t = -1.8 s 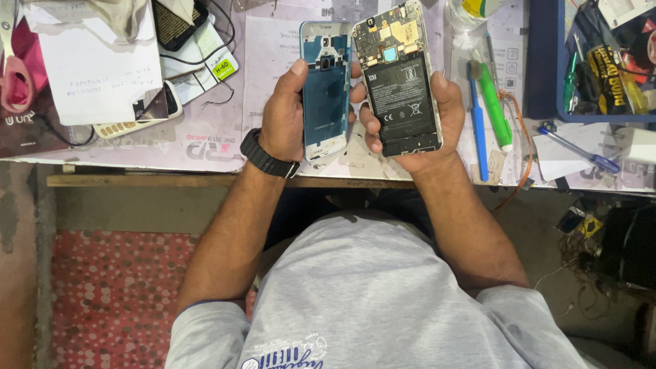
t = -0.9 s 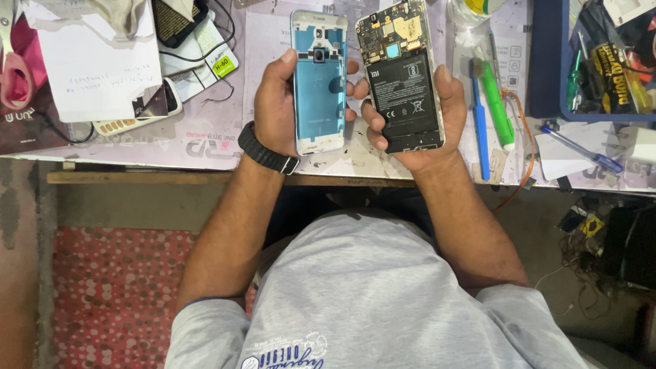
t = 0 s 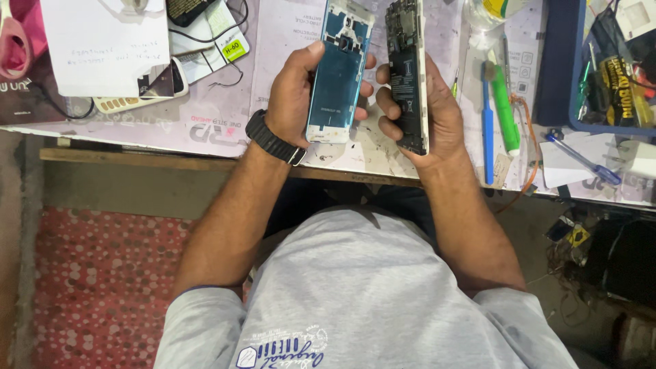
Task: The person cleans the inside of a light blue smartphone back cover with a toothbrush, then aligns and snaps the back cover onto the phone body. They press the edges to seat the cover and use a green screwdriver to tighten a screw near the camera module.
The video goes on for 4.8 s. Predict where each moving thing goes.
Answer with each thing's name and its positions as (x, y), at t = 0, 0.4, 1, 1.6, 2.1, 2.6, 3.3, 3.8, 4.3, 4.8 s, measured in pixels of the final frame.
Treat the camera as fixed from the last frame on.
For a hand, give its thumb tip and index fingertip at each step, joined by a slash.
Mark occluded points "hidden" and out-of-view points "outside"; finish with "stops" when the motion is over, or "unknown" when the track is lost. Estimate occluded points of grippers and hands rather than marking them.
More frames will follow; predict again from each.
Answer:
light blue phone back cover: (339, 74) (340, 70) (349, 78) (352, 83) (330, 69) (323, 67) hidden hidden hidden hidden
white-fronted smartphone body: (408, 77) (417, 71) (384, 74) (378, 82) (361, 84) (358, 77) (349, 70) (345, 70) (352, 81) (337, 88)
left hand: (314, 41)/(362, 48) (315, 45)/(368, 60) (344, 67)/(364, 33) (352, 82)/(367, 43) (346, 89)/(362, 60) (339, 76)/(359, 59) (331, 59)/(353, 47) (324, 58)/(347, 47) (254, 182)/(248, 203) (211, 131)/(237, 140)
right hand: (439, 78)/(405, 57) (447, 75)/(398, 66) (383, 83)/(416, 33) (380, 93)/(403, 43) (364, 95)/(395, 48) (356, 89)/(400, 47) (347, 77)/(391, 31) (346, 85)/(391, 38) (360, 94)/(361, 80) (354, 96)/(354, 78)

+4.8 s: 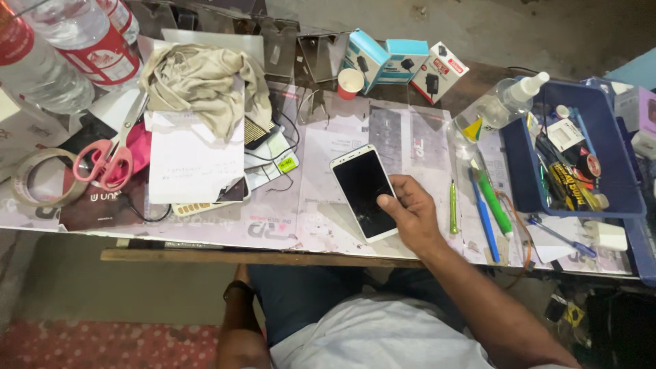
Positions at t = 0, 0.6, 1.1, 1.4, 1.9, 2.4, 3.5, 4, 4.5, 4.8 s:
light blue phone back cover: hidden hidden hidden hidden hidden hidden hidden (392, 157) (393, 165) (398, 172)
white-fronted smartphone body: (367, 193) (368, 193) (377, 184) (409, 178) (404, 159) (394, 153) (401, 151) (391, 166) (393, 174) (401, 176)
left hand: (245, 230)/(264, 237) (259, 242)/(263, 251) (307, 274)/(301, 255) (400, 190)/(393, 168) (414, 167)/(409, 156) (405, 166)/(400, 154) (381, 145)/(377, 135) (369, 163)/(367, 146) (368, 171)/(368, 156) (397, 181)/(391, 175)
right hand: (382, 199)/(379, 185) (385, 197)/(380, 183) (394, 186)/(389, 174) (426, 185)/(423, 171) (401, 203)/(404, 176) (401, 192)/(410, 168) (418, 181)/(421, 166) (418, 181)/(423, 178) (414, 183)/(424, 170) (414, 183)/(419, 170)

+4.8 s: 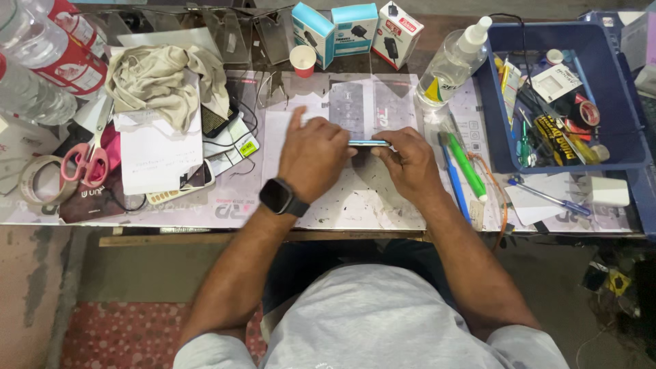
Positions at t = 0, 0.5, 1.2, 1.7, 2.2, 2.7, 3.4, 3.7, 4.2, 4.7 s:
light blue phone back cover: (354, 142) (365, 143) (367, 142) (367, 145) (351, 143) (348, 145) (348, 142) (346, 141) (338, 138) (338, 139)
white-fronted smartphone body: (358, 147) (367, 146) (369, 146) (369, 148) (353, 146) (349, 148) (349, 145) (346, 145) (339, 144) (339, 144)
left hand: (351, 151)/(343, 146) (365, 147)/(355, 150) (364, 147)/(354, 151) (367, 148)/(353, 152) (342, 144)/(335, 143) (338, 146)/(333, 145) (341, 142)/(334, 143) (342, 142)/(334, 142) (325, 147)/(322, 134) (325, 146)/(323, 137)
right hand: (375, 152)/(377, 138) (373, 152)/(376, 138) (374, 152)/(376, 142) (372, 152)/(376, 142) (372, 152)/(376, 139) (367, 152)/(372, 140) (359, 145)/(364, 139) (351, 145)/(355, 137) (359, 139)/(364, 132) (358, 141)/(364, 135)

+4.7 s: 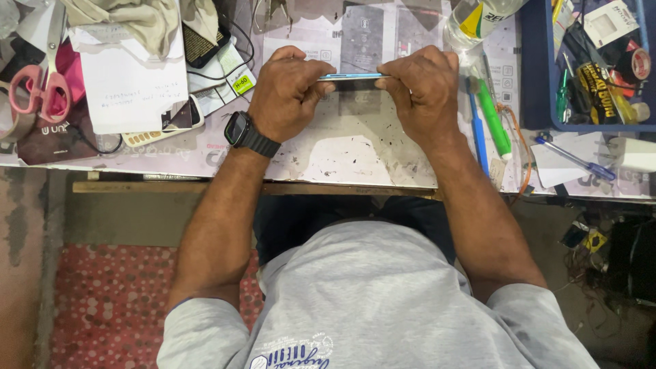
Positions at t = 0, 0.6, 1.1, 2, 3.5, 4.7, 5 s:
light blue phone back cover: (352, 76) (350, 74) (347, 76) (373, 75) (380, 78) (361, 29) (326, 36)
white-fronted smartphone body: (353, 83) (350, 83) (347, 83) (376, 82) (379, 84) (336, 30) (316, 39)
left hand: (335, 84)/(333, 72) (343, 82)/(344, 69) (342, 81)/(342, 70) (368, 84)/(364, 67) (358, 82)/(354, 85) (326, 34)/(334, 24) (306, 27)/(321, 22)
right hand: (375, 80)/(383, 73) (360, 83)/(365, 71) (354, 80)/(365, 72) (374, 82)/(385, 69) (388, 83)/(396, 68) (346, 93)/(365, 77) (338, 84)/(351, 81)

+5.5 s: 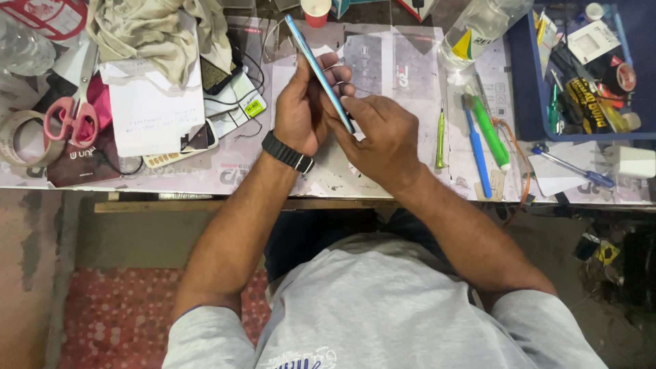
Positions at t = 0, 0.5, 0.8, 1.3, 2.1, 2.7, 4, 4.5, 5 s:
light blue phone back cover: (319, 74) (316, 89) (327, 92) (334, 97) (338, 102) (344, 111) (349, 117) stops
slim green screwdriver: (441, 137) (441, 137) (441, 137) (441, 137) (441, 137) (430, 139) (413, 99) (440, 95) (462, 109)
left hand: (296, 53)/(336, 55) (269, 54)/(349, 47) (283, 59)/(356, 56) (288, 61)/(367, 63) (300, 60)/(366, 74) (339, 90)/(373, 91) (343, 88)/(379, 106) (342, 87)/(379, 100) (342, 97)/(378, 106)
right hand: (335, 116)/(344, 101) (332, 157)/(329, 127) (334, 161)/(338, 136) (330, 162)/(337, 140) (422, 121)/(440, 99) (439, 157)/(429, 128) (408, 103)/(406, 92) (435, 93)/(433, 87) (406, 118)/(425, 81)

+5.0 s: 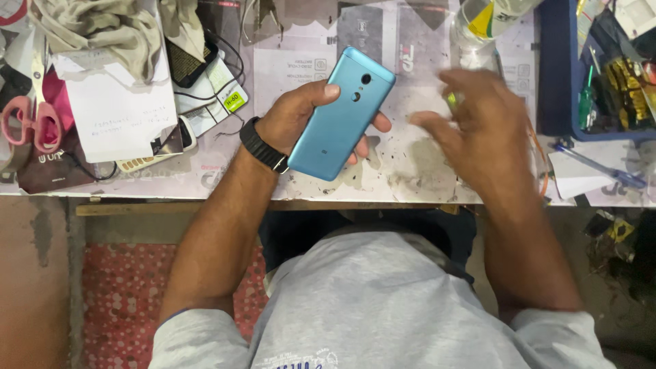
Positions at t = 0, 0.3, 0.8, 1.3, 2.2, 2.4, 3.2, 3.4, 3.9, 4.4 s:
light blue phone back cover: (341, 114) (342, 121) (340, 79) (365, 104) (386, 118) (388, 122) (382, 126) stops
white-fronted smartphone body: hidden hidden hidden hidden (377, 114) (379, 117) (378, 127) stops
left hand: (333, 91)/(377, 96) (347, 125)/(373, 101) (333, 86)/(332, 56) (360, 111)/(357, 64) (355, 96)/(346, 66) (357, 102)/(350, 68) (356, 108)/(343, 75) stops
right hand: (409, 113)/(434, 69) (372, 90)/(371, 75) (352, 124)/(350, 85) (374, 136)/(350, 91) (385, 140)/(363, 78) (389, 139)/(360, 84) (386, 143)/(355, 92) stops

